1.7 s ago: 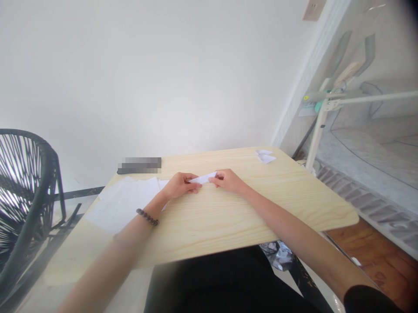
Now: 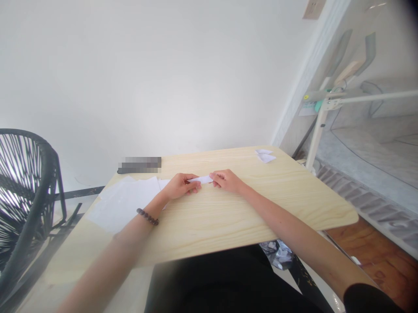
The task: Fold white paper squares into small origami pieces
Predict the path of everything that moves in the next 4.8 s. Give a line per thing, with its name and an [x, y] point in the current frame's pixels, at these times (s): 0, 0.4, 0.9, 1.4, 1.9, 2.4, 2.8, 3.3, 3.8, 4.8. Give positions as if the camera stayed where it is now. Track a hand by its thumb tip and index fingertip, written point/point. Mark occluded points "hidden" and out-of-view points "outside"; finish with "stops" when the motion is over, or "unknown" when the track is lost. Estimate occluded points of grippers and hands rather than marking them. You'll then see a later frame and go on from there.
left hand: [200, 183]/[203, 185] [199, 183]/[200, 185] [201, 186]/[203, 186] [201, 185]/[203, 186] [200, 185]/[204, 185] [198, 180]/[200, 183] [198, 179]/[200, 179] [198, 182]/[200, 180] [197, 180]/[199, 181] [196, 181]/[199, 176]
right hand: [211, 177]/[211, 185] [210, 179]/[212, 186] [210, 183]/[210, 185] [209, 183]/[211, 187] [208, 184]/[211, 188] [210, 180]/[212, 183] [210, 180]/[210, 180] [211, 181]/[213, 181] [210, 180]/[211, 181] [213, 180]/[208, 176]

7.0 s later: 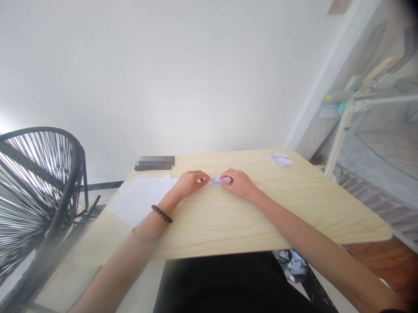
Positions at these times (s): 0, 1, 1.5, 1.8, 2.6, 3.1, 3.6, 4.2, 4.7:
left hand: [207, 181]/[211, 181] [213, 187]/[214, 183] [215, 188]/[215, 185] [214, 187]/[214, 186] [208, 182]/[208, 180] [207, 181]/[211, 182] [208, 181]/[211, 182] [211, 184]/[212, 182] [215, 187]/[216, 182]

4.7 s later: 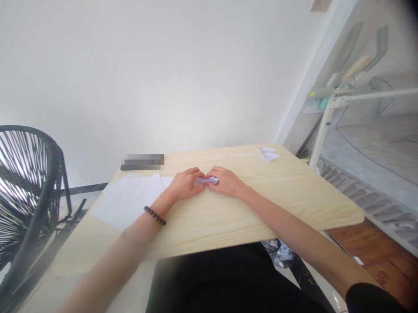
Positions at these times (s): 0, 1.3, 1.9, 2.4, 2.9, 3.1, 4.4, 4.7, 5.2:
small folded white origami piece: [207, 181] [232, 161] [276, 162] stops
white paper sheet: [144, 193] [144, 193] [144, 193] [144, 193] [144, 193] [144, 193] [144, 193] [143, 194] [155, 199]
left hand: [205, 184]/[206, 179] [201, 177]/[201, 176] [201, 179]/[204, 179] [201, 179]/[203, 179] [150, 166]/[151, 158] [143, 173]/[144, 161] [155, 176]/[152, 176] [156, 173]/[155, 176] [173, 175]/[175, 175]
right hand: [210, 183]/[207, 180] [243, 159]/[242, 161] [285, 163]/[286, 163] [252, 156]/[252, 155] [209, 177]/[206, 177] stops

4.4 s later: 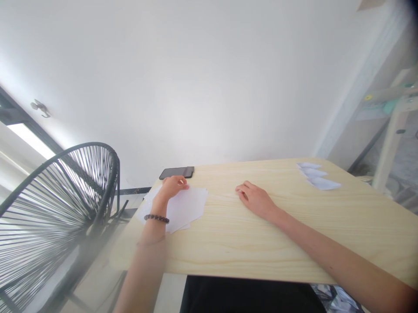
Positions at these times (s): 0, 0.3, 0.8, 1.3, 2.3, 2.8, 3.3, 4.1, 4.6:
white paper sheet: [187, 206] [187, 206] [197, 211] [207, 210] [245, 193] [245, 190] [249, 198] [244, 196] [245, 198]
left hand: [189, 187]/[186, 186] [191, 184]/[189, 186] [205, 187]/[206, 187] [209, 181]/[210, 182] [227, 185]/[228, 184] [228, 188]/[230, 182] [226, 182]/[232, 182] [232, 190]/[232, 184] [233, 187]/[235, 185]
right hand: [242, 192]/[237, 192] [242, 192]/[237, 192] [242, 192]/[238, 193] [242, 192]/[238, 193] [245, 188]/[242, 188] [247, 189]/[240, 184] [252, 188]/[240, 185] [245, 190]/[243, 185] [245, 188]/[242, 189]

